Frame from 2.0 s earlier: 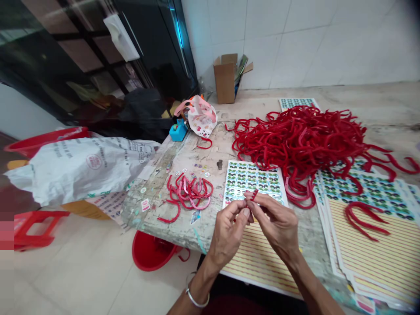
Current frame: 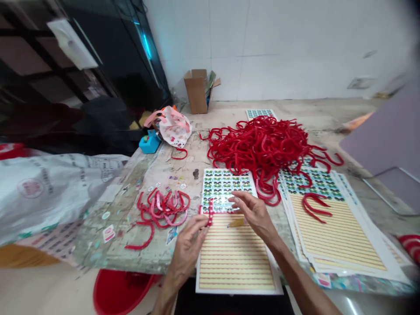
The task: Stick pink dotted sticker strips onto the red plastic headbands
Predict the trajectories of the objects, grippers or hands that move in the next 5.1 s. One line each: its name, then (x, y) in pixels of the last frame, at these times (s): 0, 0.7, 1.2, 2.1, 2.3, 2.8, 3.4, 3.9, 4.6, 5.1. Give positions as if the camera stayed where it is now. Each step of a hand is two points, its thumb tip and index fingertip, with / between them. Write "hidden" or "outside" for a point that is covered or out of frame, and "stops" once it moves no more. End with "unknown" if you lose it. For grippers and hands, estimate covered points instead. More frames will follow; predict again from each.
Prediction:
red plastic headband: (209, 213) (169, 194) hidden hidden hidden hidden hidden hidden hidden hidden
red plastic headband: hidden (267, 192) (255, 195) (201, 203) (201, 199) (203, 198) (202, 197) (204, 199) (213, 195) (205, 189)
pink dotted sticker strip: (223, 214) (223, 214) (223, 214) (223, 214) (223, 214) hidden hidden hidden (221, 213) (215, 207)
yellow craft knife: (236, 223) (236, 223) (236, 223) (235, 225) hidden hidden hidden hidden (227, 211) (234, 224)
left hand: (206, 229)/(212, 224) (177, 205)/(180, 201) (205, 212)/(210, 207) (198, 217)/(199, 219) (199, 216)/(201, 217) (202, 213)/(203, 213) (202, 213)/(204, 213) (203, 213)/(204, 213) (209, 214)/(215, 216) (201, 209)/(205, 210)
right hand: (240, 198)/(235, 195) (270, 196)/(268, 197) (265, 195)/(260, 198) (238, 225)/(234, 225) (238, 224)/(236, 227) (213, 209)/(213, 211) (210, 211)/(211, 212) (258, 175)/(258, 176) (223, 215)/(227, 213) (229, 225)/(236, 223)

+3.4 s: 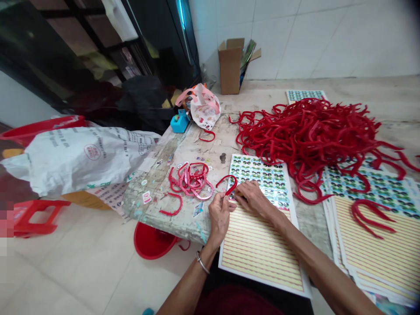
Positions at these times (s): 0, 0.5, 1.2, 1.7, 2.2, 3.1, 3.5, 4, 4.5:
red plastic headband: (230, 181) (231, 183) (251, 180) (242, 173) (246, 180) (250, 188) stops
pink dotted sticker strip: hidden hidden (254, 200) (248, 193) (252, 198) (262, 183) stops
yellow craft knife: hidden hidden (269, 197) (268, 212) (268, 229) stops
left hand: (228, 196)/(229, 197) (229, 197)/(230, 197) (245, 199)/(250, 202) (237, 193)/(240, 194) (240, 199)/(244, 199) (248, 206)/(252, 205) (247, 205)/(252, 207) (248, 206)/(253, 207) (247, 205)/(252, 211)
right hand: (237, 196)/(237, 197) (306, 166)/(306, 168) (260, 203)/(264, 201) (259, 214)/(266, 213) (263, 198)/(262, 199) (253, 194)/(249, 187) stops

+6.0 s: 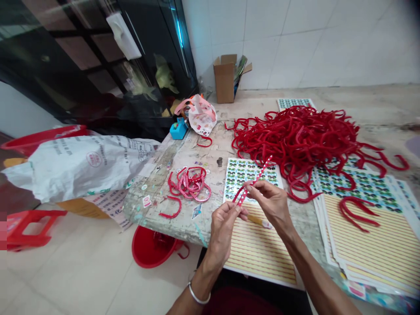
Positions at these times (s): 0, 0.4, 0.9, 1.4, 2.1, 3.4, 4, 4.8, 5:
red plastic headband: (241, 192) (244, 196) (246, 202) (246, 197) (248, 196) (251, 199) (251, 200) (253, 207) (252, 206)
pink dotted sticker strip: (255, 179) (260, 186) (256, 180) (264, 181) (263, 188) (262, 188) (259, 193) (260, 197) (255, 205)
left hand: (241, 206)/(246, 213) (248, 204)/(253, 207) (247, 209)/(251, 209) (247, 212)/(252, 210) (248, 213)/(253, 212) (254, 215)/(262, 217) (253, 214)/(260, 220) (255, 217)/(261, 212) (256, 219)/(261, 210)
right hand: (249, 187)/(249, 189) (248, 198)/(248, 201) (248, 192)/(246, 194) (255, 192)/(254, 198) (259, 194)/(256, 196) (258, 194)/(257, 192) (256, 195)/(256, 198) (258, 203)/(256, 203) (260, 202)/(258, 203)

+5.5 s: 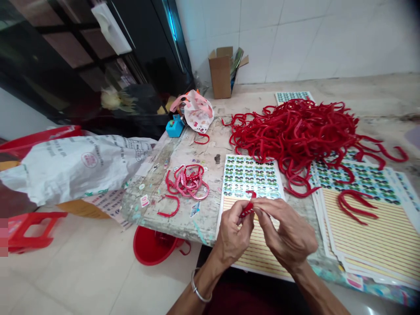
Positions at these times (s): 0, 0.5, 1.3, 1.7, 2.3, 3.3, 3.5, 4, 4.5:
red plastic headband: (249, 203) (252, 200) (250, 195) (251, 198) (249, 199) (214, 182) (193, 172) hidden hidden
red plastic headband: (300, 195) (300, 195) (300, 195) (300, 195) (300, 195) (300, 195) (300, 188) (290, 166) (257, 198)
pink dotted sticker strip: (251, 204) (256, 194) (253, 197) (253, 199) (251, 199) (215, 182) hidden hidden hidden
left hand: (254, 212)/(258, 206) (250, 211)/(258, 210) (252, 220)/(261, 214) (251, 223)/(262, 220) (250, 223)/(256, 222) (217, 196)/(220, 193) (204, 184)/(202, 176) (240, 199)/(242, 195) (241, 199)/(245, 198)
right hand: (259, 210)/(254, 205) (257, 197)/(255, 196) (251, 210)/(254, 182) (249, 216)/(251, 185) (249, 210)/(251, 184) (288, 192)/(284, 188) (301, 193)/(295, 192) (293, 162)/(290, 168) (249, 181)/(257, 193)

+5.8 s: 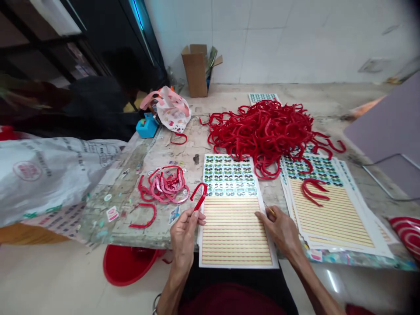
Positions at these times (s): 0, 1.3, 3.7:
red plastic headband: (201, 192) (173, 224) hidden
yellow craft knife: (271, 214) (237, 268) (250, 229)
clear plastic bag of food: hidden (328, 203) (224, 188)
left hand: (197, 213)/(200, 215) (174, 244)/(177, 244) (238, 222)/(240, 220)
right hand: (260, 213)/(268, 219) (241, 261)/(234, 265) (264, 230)/(262, 218)

